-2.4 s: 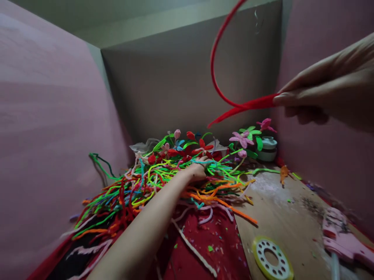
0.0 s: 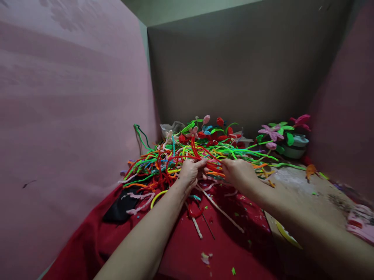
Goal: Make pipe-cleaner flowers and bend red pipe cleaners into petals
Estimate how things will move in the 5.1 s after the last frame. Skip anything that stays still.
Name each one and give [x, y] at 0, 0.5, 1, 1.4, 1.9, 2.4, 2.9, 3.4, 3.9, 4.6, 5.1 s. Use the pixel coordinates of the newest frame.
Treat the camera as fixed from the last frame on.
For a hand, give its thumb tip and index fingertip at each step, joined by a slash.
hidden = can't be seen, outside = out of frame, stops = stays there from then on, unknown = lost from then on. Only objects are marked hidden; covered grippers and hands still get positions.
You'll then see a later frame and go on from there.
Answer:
bunch of red pipe cleaners: [207, 157] [235, 163] [230, 164] [234, 169] [226, 171] [228, 172] [226, 170] [225, 170] [224, 170] [221, 175] [228, 172]
left hand: [208, 160]/[207, 163] [218, 173]/[215, 179] [223, 165]/[224, 172] [232, 173]/[229, 173] [233, 175]/[234, 175] [234, 177]/[233, 183] [231, 173]/[232, 176] [232, 175]/[232, 175] [229, 171]/[229, 171] [216, 170]/[210, 156] [224, 166]/[223, 170]
right hand: [225, 165]/[223, 168] [252, 148]/[253, 145] [246, 163]/[245, 165] [247, 167]/[248, 168] [238, 176]/[236, 179] [234, 183]/[231, 185] [234, 181]/[231, 189] [230, 185]/[230, 194] [228, 189]/[228, 192] [227, 191]/[230, 195] [232, 184]/[233, 190]

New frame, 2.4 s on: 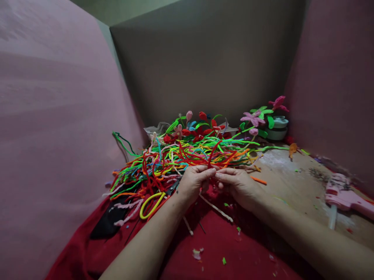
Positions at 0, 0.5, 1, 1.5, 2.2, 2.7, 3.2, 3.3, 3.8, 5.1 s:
bunch of red pipe cleaners: [210, 166] [207, 164] [207, 164] [206, 165] [204, 170] [210, 166] [209, 168] [209, 171] [210, 171] [213, 167]
left hand: [216, 170]/[216, 176] [212, 166]/[215, 169] [213, 168]/[215, 168] [210, 165]/[212, 165] [199, 166]/[192, 153] [204, 160]/[206, 164] [213, 167]/[209, 176] [211, 165]/[207, 174] [215, 170]/[209, 176] [217, 172]/[215, 175]
right hand: [216, 176]/[215, 178] [215, 174]/[215, 182] [213, 178]/[214, 187] [211, 183]/[213, 186] [211, 184]/[215, 188] [214, 177]/[217, 183] [213, 183]/[212, 188] [213, 184]/[213, 190] [214, 181]/[211, 185] [218, 177]/[216, 183]

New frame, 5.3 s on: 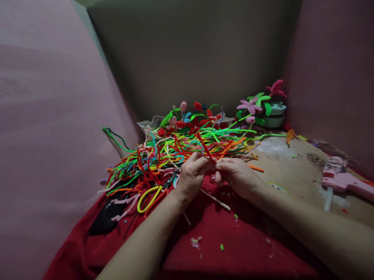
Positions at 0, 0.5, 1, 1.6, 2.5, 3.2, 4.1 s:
bunch of red pipe cleaners: [211, 158] [211, 161] [210, 163] [212, 163] [202, 158] [208, 165] [210, 170]
left hand: [211, 163]/[215, 163] [210, 171]/[207, 176] [210, 167]/[207, 169] [214, 168]/[208, 175] [210, 173]/[205, 178] [210, 168]/[209, 174] [211, 163]/[206, 168]
right hand: [216, 167]/[217, 172] [216, 174]/[218, 182] [215, 171]/[214, 180] [213, 174]/[217, 185] [214, 167]/[206, 162] [208, 176]/[212, 182] [207, 179]/[212, 186]

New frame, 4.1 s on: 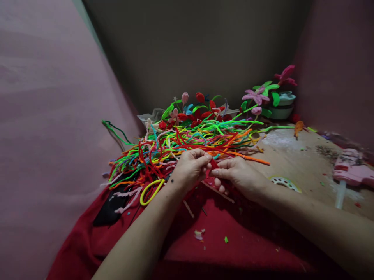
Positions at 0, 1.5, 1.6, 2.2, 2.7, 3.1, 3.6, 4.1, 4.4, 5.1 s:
bunch of red pipe cleaners: [213, 163] [220, 158] [220, 157] [221, 158] [223, 162] [223, 160] [222, 164] [222, 167] [222, 170] [222, 164]
left hand: [214, 155]/[209, 161] [223, 162]/[220, 163] [226, 165]/[223, 170] [226, 167]/[221, 176] [220, 163]/[223, 158] [223, 161]/[226, 161] [217, 167]/[223, 171] [212, 172]/[217, 174] [215, 175]/[218, 176] [223, 159]/[214, 156]
right hand: [210, 172]/[215, 179] [217, 158]/[220, 162] [217, 157]/[221, 163] [217, 156]/[219, 160] [223, 151]/[225, 153] [223, 152]/[223, 153] [221, 157]/[225, 161] [218, 161]/[225, 168] [218, 165]/[223, 171] [219, 155]/[223, 162]

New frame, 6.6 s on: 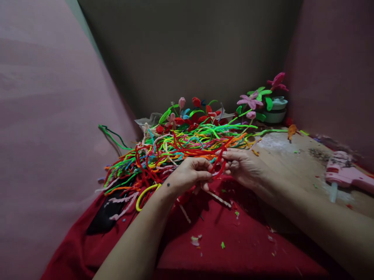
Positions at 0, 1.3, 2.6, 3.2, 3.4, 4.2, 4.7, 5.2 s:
bunch of red pipe cleaners: [219, 162] [211, 158] [212, 157] [217, 164] [217, 165] [218, 166] [219, 169] [216, 158]
left hand: [215, 178]/[214, 174] [210, 159]/[209, 162] [213, 166]/[212, 165] [214, 165]/[217, 164] [215, 166]/[216, 164] [210, 168]/[211, 170] [218, 175]/[217, 178] [217, 166]/[213, 171]
right hand: [221, 156]/[224, 157] [210, 175]/[210, 174] [216, 161]/[218, 166] [217, 154]/[216, 159] [216, 156]/[218, 159] [216, 157]/[217, 161] [219, 154]/[221, 162] [214, 159]/[209, 159]

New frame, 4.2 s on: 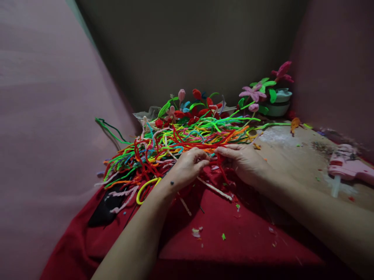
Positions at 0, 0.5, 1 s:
bunch of red pipe cleaners: [219, 159] [220, 163] [217, 151]
left hand: [211, 162]/[211, 164] [219, 168]/[218, 171] [218, 160]/[213, 164]
right hand: [217, 150]/[218, 154] [220, 148]/[222, 155] [215, 152]/[210, 153]

